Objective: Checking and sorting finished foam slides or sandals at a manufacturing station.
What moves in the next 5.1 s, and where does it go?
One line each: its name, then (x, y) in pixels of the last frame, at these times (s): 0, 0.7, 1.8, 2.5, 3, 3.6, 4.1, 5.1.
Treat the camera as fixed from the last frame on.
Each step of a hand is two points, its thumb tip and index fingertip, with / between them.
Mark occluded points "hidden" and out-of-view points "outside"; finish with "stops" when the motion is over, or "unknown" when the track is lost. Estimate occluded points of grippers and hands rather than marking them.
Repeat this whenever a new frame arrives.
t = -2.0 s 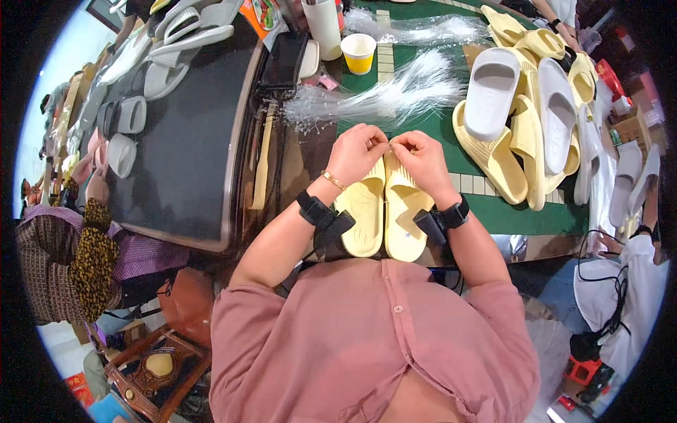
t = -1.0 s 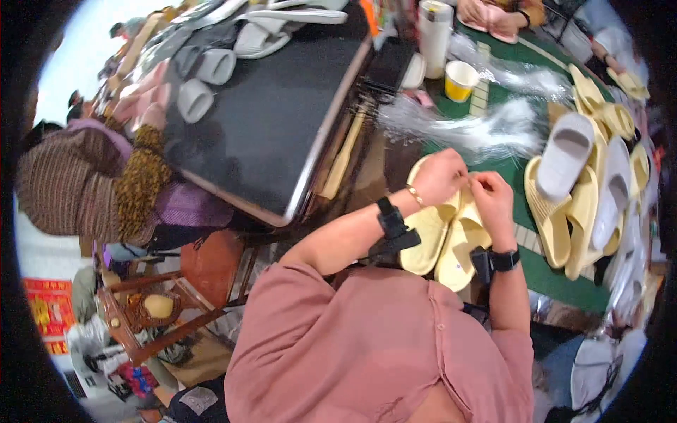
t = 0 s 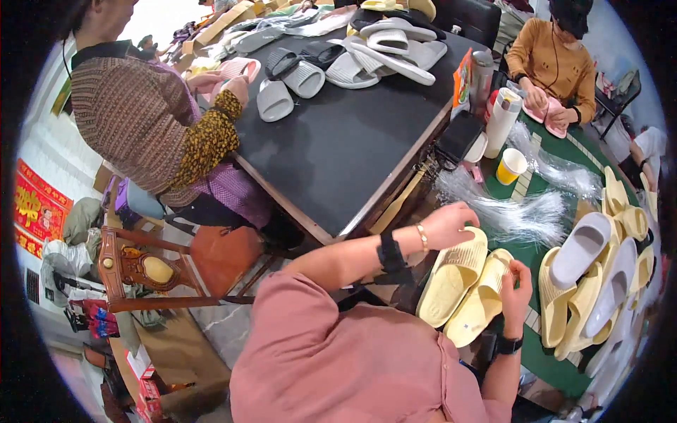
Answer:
yellow foam slide, left foot: (453, 277) (455, 280) (636, 253) stops
yellow foam slide, right foot: (479, 299) (510, 302) (633, 301) stops
pink foam slide, right foot: hidden hidden hidden hidden hidden (318, 60) (318, 60) (283, 70)
left hand: (472, 236)/(473, 227) (456, 208)/(457, 206) (429, 216)/(434, 209) (424, 228)/(439, 220) (422, 232)/(435, 223) (407, 232)/(418, 228) (433, 220)/(446, 207) (273, 96)/(270, 95)
right hand: (506, 278)/(513, 264) (531, 299)/(548, 277) (623, 273)/(631, 271) (378, 229)/(394, 202) (380, 225)/(386, 203) (389, 223)/(388, 207) (414, 247)/(417, 213) (471, 271)/(470, 269)

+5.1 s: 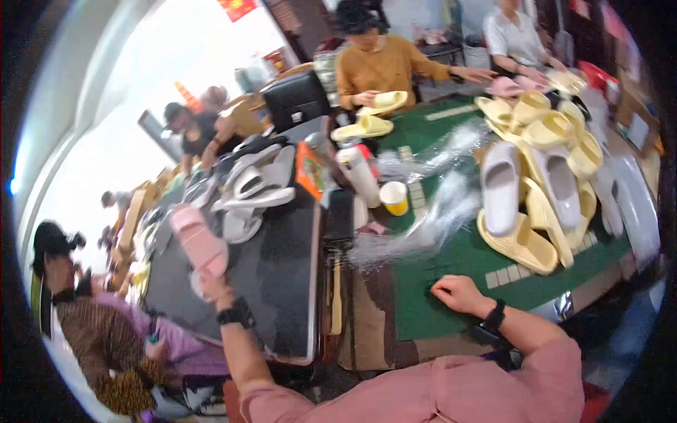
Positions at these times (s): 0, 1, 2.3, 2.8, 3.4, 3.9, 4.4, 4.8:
pink foam slide, right foot: (199, 241) (515, 280) (469, 298) stops
pink foam slide, left foot: hidden (378, 308) (426, 302) stops
thin clear plastic loop fastener: hidden hidden hidden hidden (397, 230) (381, 218) (369, 224) (337, 224)
left hand: (205, 267)/(203, 267) (327, 266)/(331, 263) (405, 237)/(401, 234) (400, 232)/(397, 232) (398, 229)/(396, 228) (375, 205)/(374, 207) (367, 216)/(363, 216) (323, 207)/(323, 209)
right hand: (436, 292)/(435, 291) (541, 233)/(531, 235) (483, 283)/(484, 266) stops

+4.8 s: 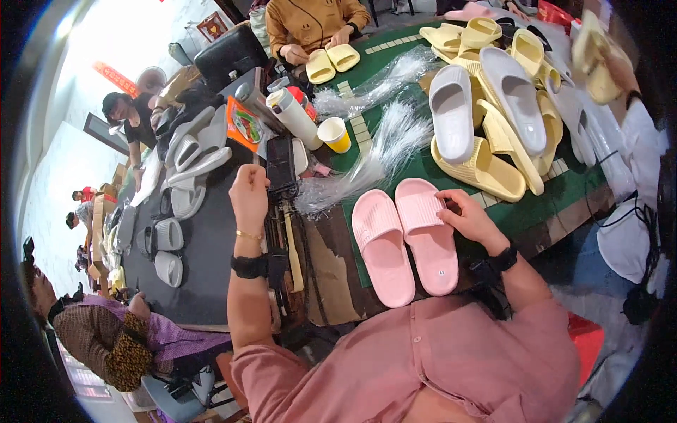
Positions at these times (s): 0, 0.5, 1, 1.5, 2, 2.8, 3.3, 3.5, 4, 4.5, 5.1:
thin clear plastic loop fastener: (269, 182) (394, 231) (414, 259) (419, 292) (419, 288) (411, 263) (411, 260) (414, 260) (412, 250) (399, 223) (398, 208)
left hand: (250, 168)/(251, 170) (378, 236)/(379, 231) (386, 267)/(392, 261) (401, 312)/(408, 307) (399, 310)/(401, 306) (391, 283)/(392, 280) (388, 262)/(388, 263) (391, 262)/(389, 262) (397, 254)/(394, 253) (355, 214)/(346, 216) (373, 199)/(370, 196)
right hand: (441, 215)/(440, 197) (423, 229)/(413, 202) (439, 269)/(437, 264) (436, 295)/(429, 288) (439, 284)/(436, 277) (435, 269)/(428, 257) (436, 261)/(428, 246) (429, 251)/(420, 231) (436, 255)/(429, 243) (433, 194)/(433, 184) (423, 183)/(419, 175)

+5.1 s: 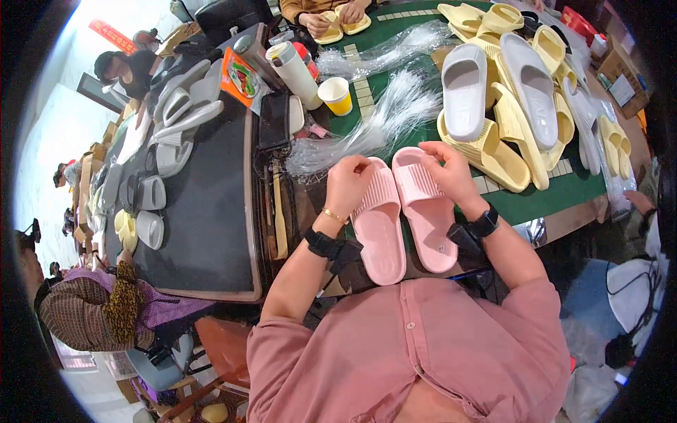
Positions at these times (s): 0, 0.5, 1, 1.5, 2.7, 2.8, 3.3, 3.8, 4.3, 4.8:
pink foam slide, left foot: (378, 219) (380, 219) (380, 220) (380, 219) (379, 220) (380, 220) (379, 221) (380, 229) stops
left hand: (370, 167)/(366, 163) (387, 168)/(385, 166) (388, 170)/(386, 166) (387, 170)/(386, 166) (391, 181)/(386, 177) (391, 180)/(386, 176) (392, 182)/(386, 178) (387, 177)/(384, 173) (385, 179)/(383, 178) (381, 181)/(380, 180)
right hand: (425, 157)/(421, 148) (401, 167)/(402, 163) (402, 170)/(401, 167) (401, 170)/(402, 168) (402, 173)/(398, 170) (401, 172)/(398, 171) (400, 174)/(398, 173) (397, 175)/(395, 174) (393, 180)/(394, 175) (391, 183)/(393, 180)

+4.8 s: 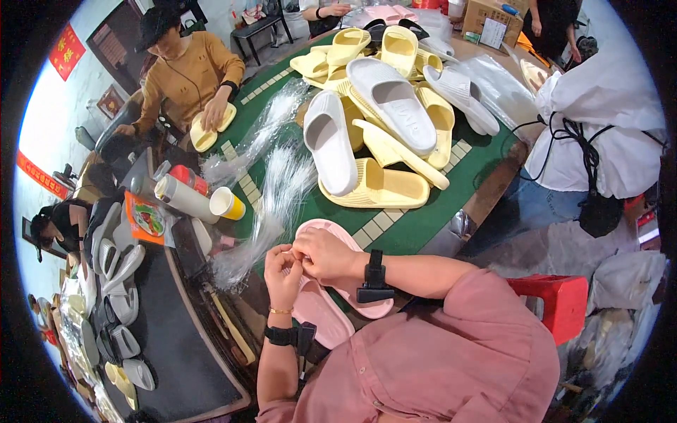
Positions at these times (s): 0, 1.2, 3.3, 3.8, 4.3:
pink foam slide, right foot: (347, 275) (346, 273) (381, 74) (378, 89) (378, 89)
pink foam slide, left foot: (317, 306) (318, 305) (339, 98) (316, 105) (316, 105)
left hand: (296, 261)/(295, 261) (295, 261)/(295, 262) (278, 303)/(272, 291) stops
right hand: (304, 261)/(304, 257) (302, 261)/(304, 256) (350, 99)/(366, 103) (317, 240)/(329, 235) (319, 266)/(334, 261)

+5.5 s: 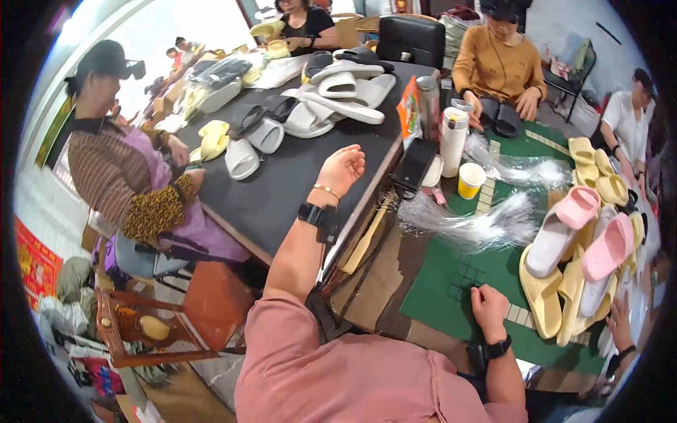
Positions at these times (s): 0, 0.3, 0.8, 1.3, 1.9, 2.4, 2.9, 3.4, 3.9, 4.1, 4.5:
white ribbed foam slide: (341, 107) (341, 107) (341, 107) (341, 107) (341, 107) (341, 107) (343, 108) (346, 144) (399, 186) (448, 226) (461, 259)
white ribbed foam slide: (310, 119) (310, 119) (310, 119) (310, 119) (310, 119) (310, 119) (310, 119) (304, 134) (335, 166) (369, 195) (411, 237)
left hand: (354, 151)/(356, 148) (296, 143)/(297, 145) (294, 137)/(295, 142) (354, 119)/(352, 120) (311, 132)/(315, 137) (360, 115)/(358, 122) (368, 115)/(369, 125) (350, 167)/(359, 171) (382, 283)/(400, 252) (393, 314)/(423, 290) (409, 321)/(438, 312)
right hand: (473, 289)/(481, 298) (476, 288)/(483, 298) (477, 288)/(485, 299) (477, 289)/(485, 299) (478, 288)/(485, 299) (478, 290)/(485, 301) (478, 288)/(485, 300) (477, 288)/(484, 299) (482, 288)/(488, 285) (493, 282)/(517, 253) (479, 284)/(495, 256)

